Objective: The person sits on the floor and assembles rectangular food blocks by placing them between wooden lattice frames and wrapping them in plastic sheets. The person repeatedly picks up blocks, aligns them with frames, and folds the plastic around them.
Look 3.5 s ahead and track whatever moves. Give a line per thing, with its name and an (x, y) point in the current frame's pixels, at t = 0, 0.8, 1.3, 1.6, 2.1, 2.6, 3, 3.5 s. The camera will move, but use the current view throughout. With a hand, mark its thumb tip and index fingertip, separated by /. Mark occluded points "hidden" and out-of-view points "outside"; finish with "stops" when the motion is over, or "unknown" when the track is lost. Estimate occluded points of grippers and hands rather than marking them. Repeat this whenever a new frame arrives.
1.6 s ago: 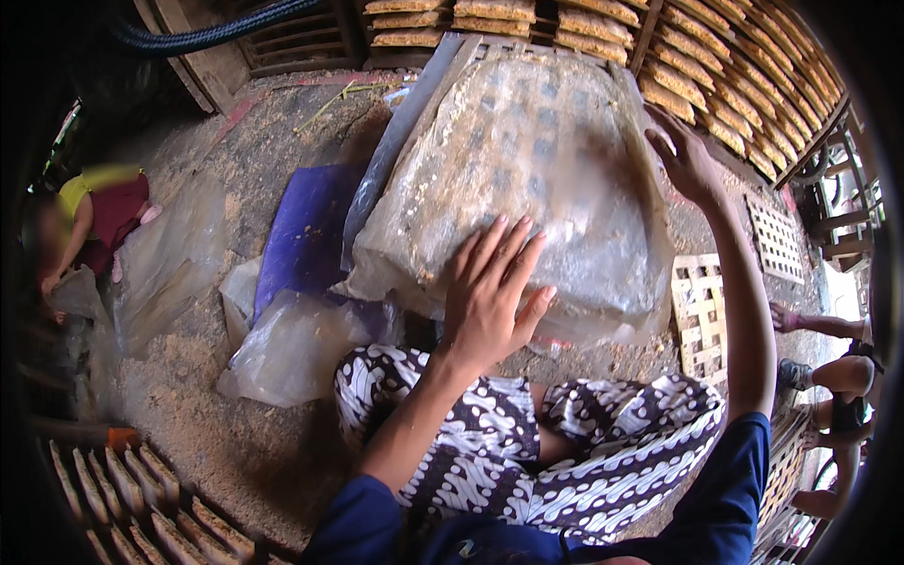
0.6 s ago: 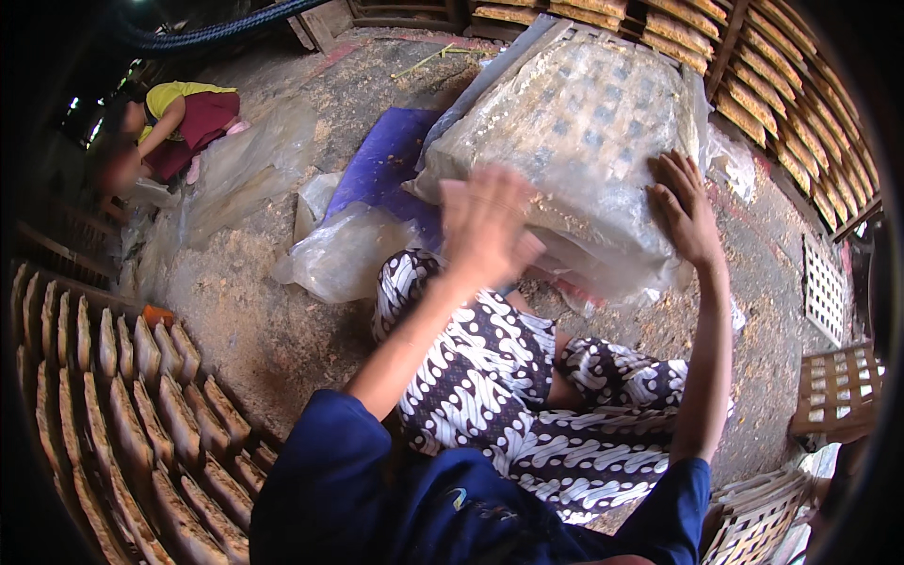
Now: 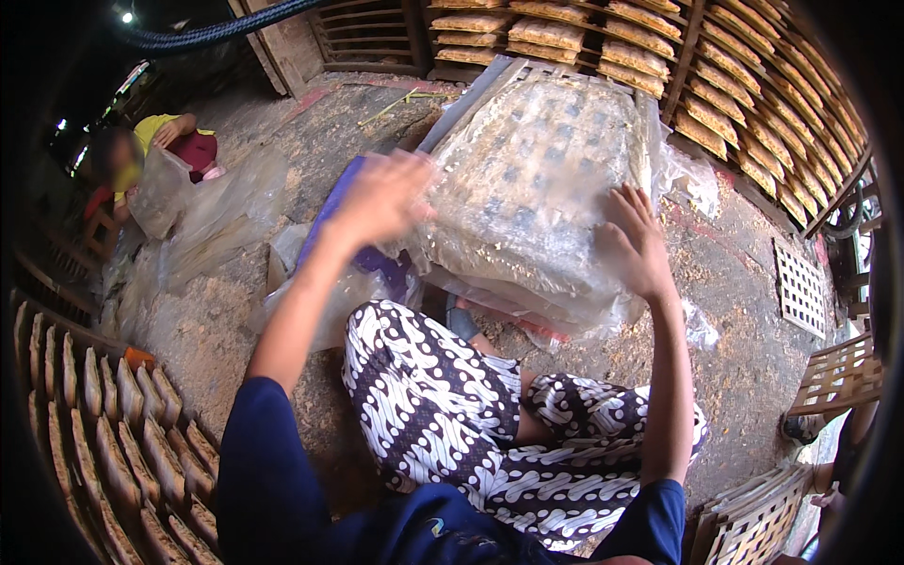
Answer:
left hand: (430, 207)/(430, 167) (480, 145)/(491, 116) (488, 118)/(496, 96) (449, 69)/(440, 59) (487, 54)/(474, 54) (287, 269)/(256, 258) (296, 283)/(266, 284) (318, 255)/(294, 244)
right hand: (610, 227)/(617, 192) (604, 237)/(614, 200) (606, 242)/(613, 202) (599, 243)/(607, 203) (597, 245)/(606, 203) (608, 234)/(616, 196) stops

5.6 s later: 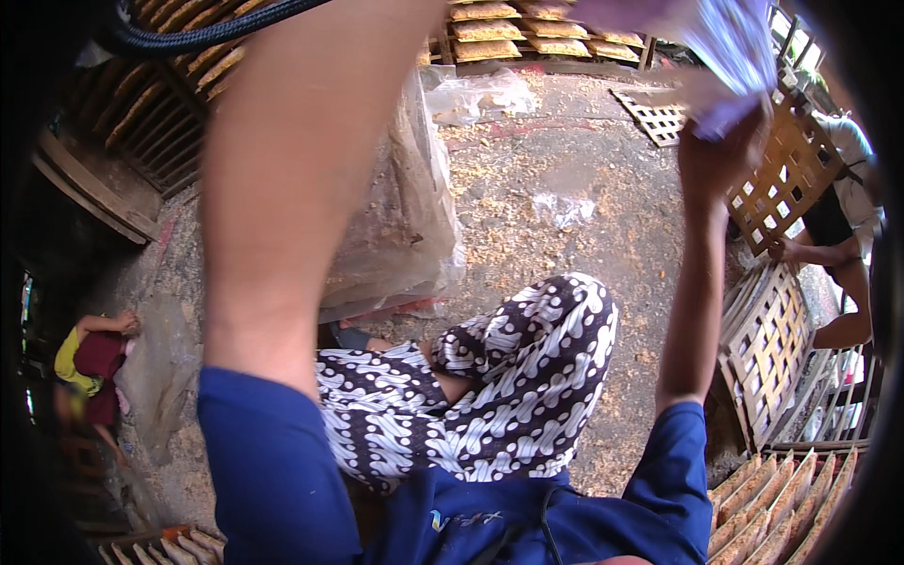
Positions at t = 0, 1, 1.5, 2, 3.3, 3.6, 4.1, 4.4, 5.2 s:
purple plastic sheet: (713, 49) (623, 254) stops
right hand: (703, 97)/(748, 72) (635, 359)/(647, 314) (427, 221)/(421, 177) (410, 128)/(422, 97) (381, 217)/(372, 179) (390, 206)/(383, 175) (405, 235)/(402, 199) (401, 211)/(401, 184) (421, 210)/(432, 174)

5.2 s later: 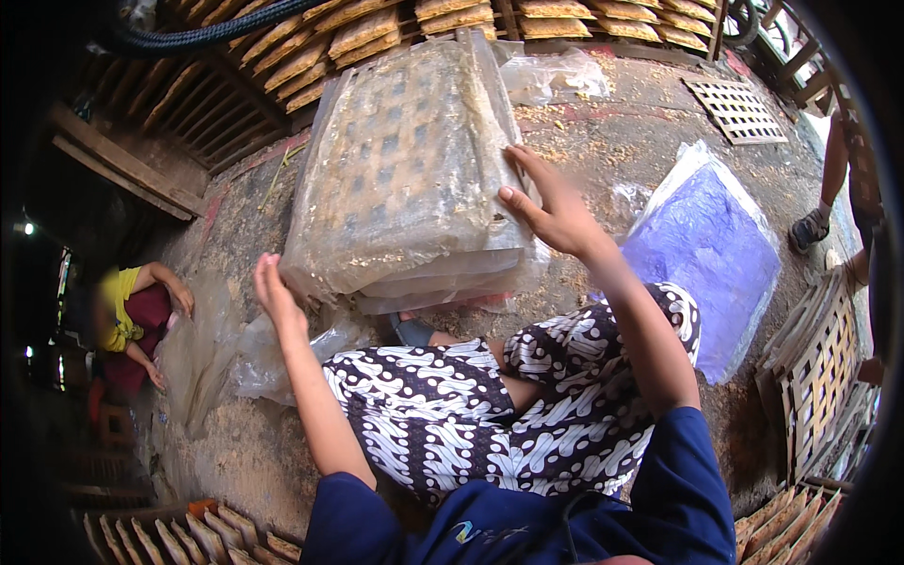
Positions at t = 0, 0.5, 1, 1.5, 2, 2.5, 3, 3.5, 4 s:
crumpled clear plastic sheet: (280, 360) (280, 360) (280, 360) (280, 360) (280, 360) (280, 360) (280, 360) (306, 371) (281, 355)
left hand: (267, 261)/(265, 253) (290, 270)/(284, 259) (334, 397)/(329, 381) (384, 446)/(395, 436) (402, 473)/(410, 469) (394, 447)/(401, 445) (376, 505)/(382, 506) (270, 383)/(274, 388) (223, 332)/(228, 335)
right hand: (505, 193)/(515, 152) (510, 183)/(520, 151) (609, 180)/(605, 160) (692, 335)/(672, 310) (642, 375)/(651, 349) (623, 392)/(636, 364) (615, 397)/(624, 368) (400, 369)/(396, 389) (555, 388)/(557, 378)

